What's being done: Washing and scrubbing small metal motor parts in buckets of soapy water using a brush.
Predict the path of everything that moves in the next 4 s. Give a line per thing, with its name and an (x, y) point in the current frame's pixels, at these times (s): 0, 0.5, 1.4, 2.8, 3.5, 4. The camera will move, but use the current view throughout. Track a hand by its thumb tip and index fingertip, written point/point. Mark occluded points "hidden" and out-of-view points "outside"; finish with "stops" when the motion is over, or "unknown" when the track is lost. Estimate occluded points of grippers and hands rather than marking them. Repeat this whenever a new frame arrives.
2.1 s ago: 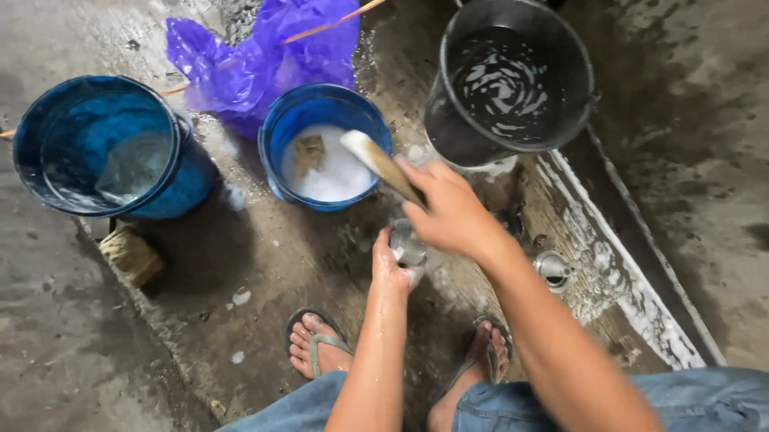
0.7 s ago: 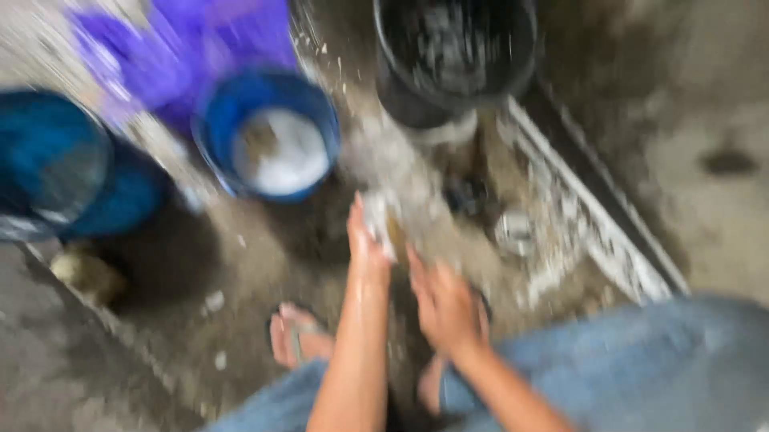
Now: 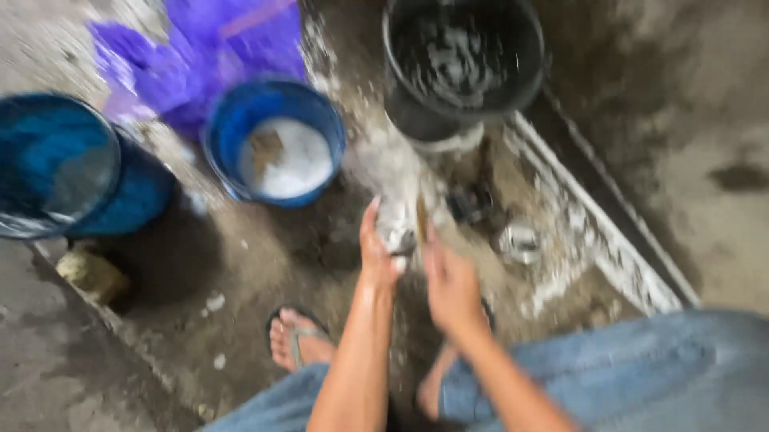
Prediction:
wooden-handled scrub brush: (423, 224) (414, 265) (411, 243) (411, 252) (430, 204) (395, 218)
round silver motor end cap: (398, 230) (386, 242) (382, 237) (375, 235) (405, 228) (383, 227)
left hand: (381, 199)/(398, 200) (379, 202)/(389, 208) (376, 206)/(384, 215) (350, 184)/(359, 216) (392, 189)/(412, 195) (368, 200)/(380, 204)
right hand: (430, 255)/(423, 241) (423, 306)/(419, 282) (427, 275)/(426, 299) (421, 286)/(422, 260) (414, 232)/(430, 203) (406, 259)/(399, 226)

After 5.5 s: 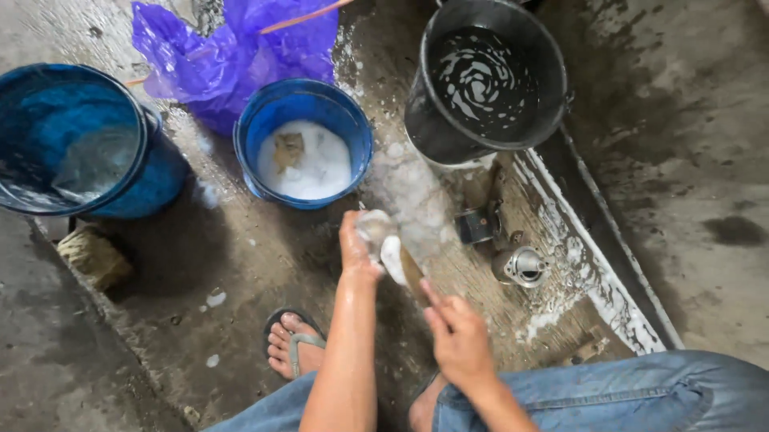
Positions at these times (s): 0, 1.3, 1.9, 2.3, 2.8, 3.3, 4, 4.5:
wooden-handled scrub brush: (412, 274) (423, 225) (403, 246) (418, 271) (416, 244) (421, 230) (426, 268) (426, 221)
round silver motor end cap: (376, 234) (401, 250) (376, 232) (377, 244) (377, 243) (391, 252) (386, 244) (395, 240)
left hand: (362, 212)/(372, 217) (385, 221)/(411, 219) (366, 209)/(384, 219) (360, 209)/(379, 219) (367, 211)/(371, 217) (389, 224)/(394, 232) (373, 211)/(381, 221) (377, 210)/(402, 213)
right hand: (428, 311)/(425, 282) (429, 260)/(429, 229) (414, 291)/(411, 264) (426, 308)/(421, 283) (433, 276)/(424, 277) (425, 252)/(422, 240) (436, 309)/(433, 282) (428, 255)/(431, 229)

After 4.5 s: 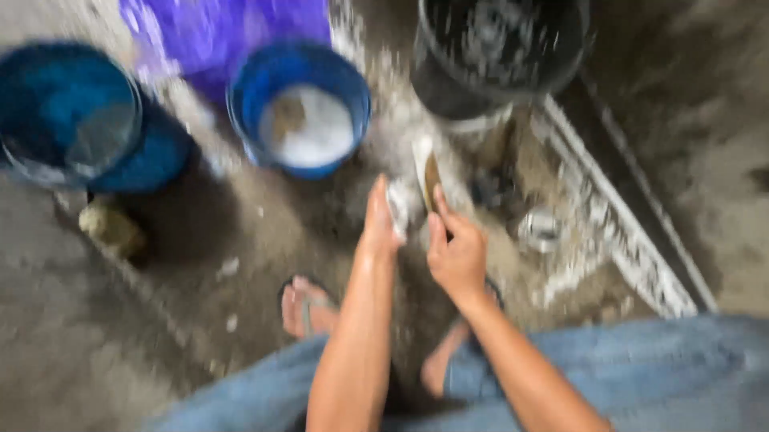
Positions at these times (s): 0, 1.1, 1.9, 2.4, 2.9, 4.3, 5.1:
wooden-handled scrub brush: (431, 182) (432, 197) (433, 235) (447, 173) (428, 200) (448, 220) (446, 183)
round silver motor end cap: (405, 206) (401, 211) (388, 201) (411, 194) (411, 200) (401, 184) (420, 189)
left hand: (386, 176)/(412, 178) (394, 196)/(390, 182) (372, 170)/(399, 170) (388, 165)/(420, 168) (407, 172)/(428, 180) (374, 162)/(408, 157) (406, 159)/(428, 163)
right hand: (434, 218)/(437, 190) (437, 227)/(430, 246) (435, 270)/(433, 245) (446, 210)/(444, 189) (440, 234)/(436, 215) (453, 257)/(451, 232) (453, 216)/(455, 219)

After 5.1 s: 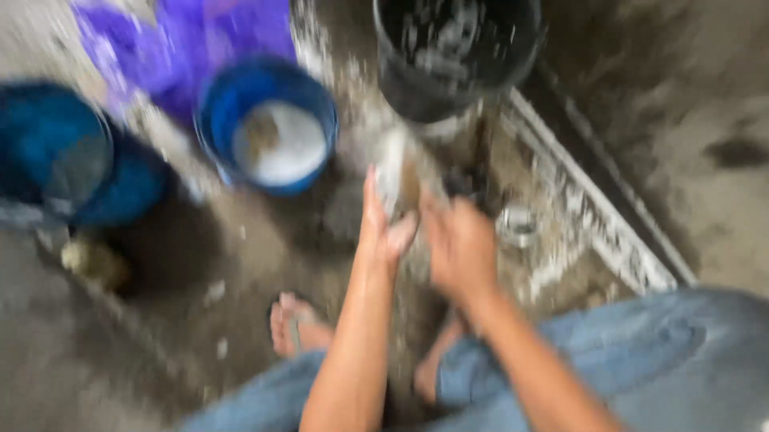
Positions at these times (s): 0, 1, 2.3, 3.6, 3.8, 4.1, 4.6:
wooden-handled scrub brush: (410, 184) (428, 209) (409, 212) (429, 229) (410, 203) (409, 204) (424, 196)
round silver motor end cap: (392, 192) (388, 206) (381, 221) (379, 213) (393, 223) (397, 233) (398, 214)
left hand: (373, 164)/(397, 165) (380, 179)/(378, 188) (385, 195)/(394, 204) (383, 184)/(386, 186) (384, 197)/(391, 195) (398, 208)/(406, 197) (387, 185)/(386, 192)
right hand: (420, 216)/(424, 219) (446, 245)/(443, 253) (430, 242)/(426, 242) (447, 257)/(438, 236) (430, 235)/(425, 222) (431, 236)/(426, 224) (438, 226)/(434, 222)

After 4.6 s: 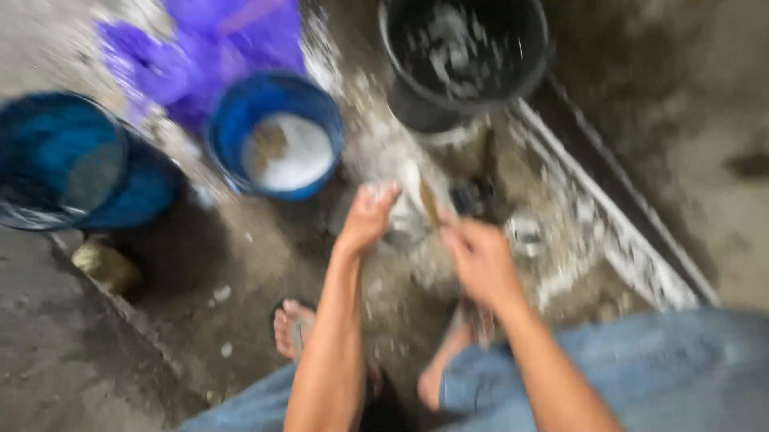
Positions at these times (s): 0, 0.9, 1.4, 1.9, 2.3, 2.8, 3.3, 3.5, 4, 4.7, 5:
round silver motor end cap: (404, 221) (424, 226) (382, 216) (387, 169) (394, 141) (412, 128) (408, 127) (415, 132) (414, 133) (411, 135) (399, 148)
left hand: (393, 192)/(392, 198) (424, 198)/(413, 220) (350, 174)/(364, 200) (370, 139)/(386, 151) (396, 127)/(395, 134) (429, 131)/(397, 102) (437, 137)/(406, 105) (401, 122)/(411, 108) (381, 100)/(409, 95) (384, 107)/(404, 116) (371, 131)/(406, 130)
right hand: (442, 234)/(439, 230) (449, 213)/(445, 202) (408, 243)/(412, 226) (429, 60)/(429, 64) (426, 45)/(419, 76) (448, 36)/(449, 45) (421, 63)/(412, 83) (439, 50)/(440, 57) (413, 83)/(404, 112) (425, 70)/(410, 101) (440, 57)/(445, 60)

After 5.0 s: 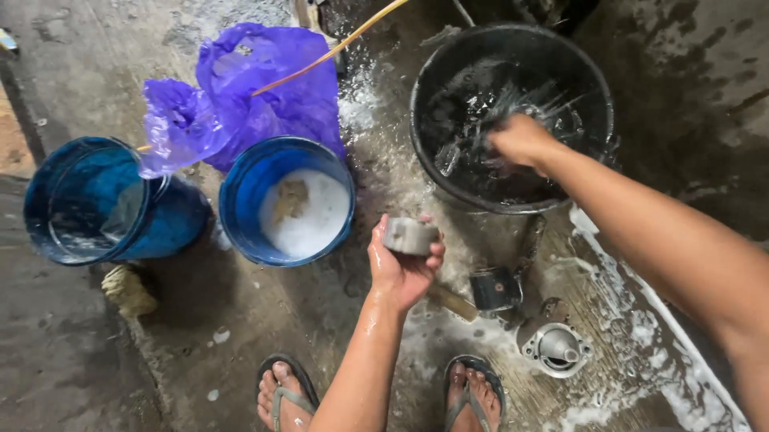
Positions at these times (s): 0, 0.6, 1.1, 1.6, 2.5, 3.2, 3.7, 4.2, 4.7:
wooden-handled scrub brush: (445, 298) (445, 298) (445, 298) (445, 298) (445, 298) (418, 245) (374, 242) (308, 239) (419, 271)
round silver motor end cap: (411, 236) (415, 227) (419, 227) (412, 224) (407, 261) (363, 275) (375, 265) (401, 266) (395, 257)
left hand: (384, 214)/(423, 218) (392, 208)/(436, 217) (397, 202)/(426, 212) (387, 199)/(406, 190) (371, 198)/(428, 212) (355, 256)/(359, 253) (380, 252)/(376, 234) (402, 290)/(408, 241) (389, 285)/(405, 235)
right hand: (483, 137)/(489, 139) (441, 157)/(431, 162) (448, 167)/(427, 195) (510, 145)/(517, 148) (424, 256)/(381, 221) (426, 277)/(441, 267) (337, 190)/(332, 187) (330, 231)/(329, 225) (439, 294)/(434, 276)

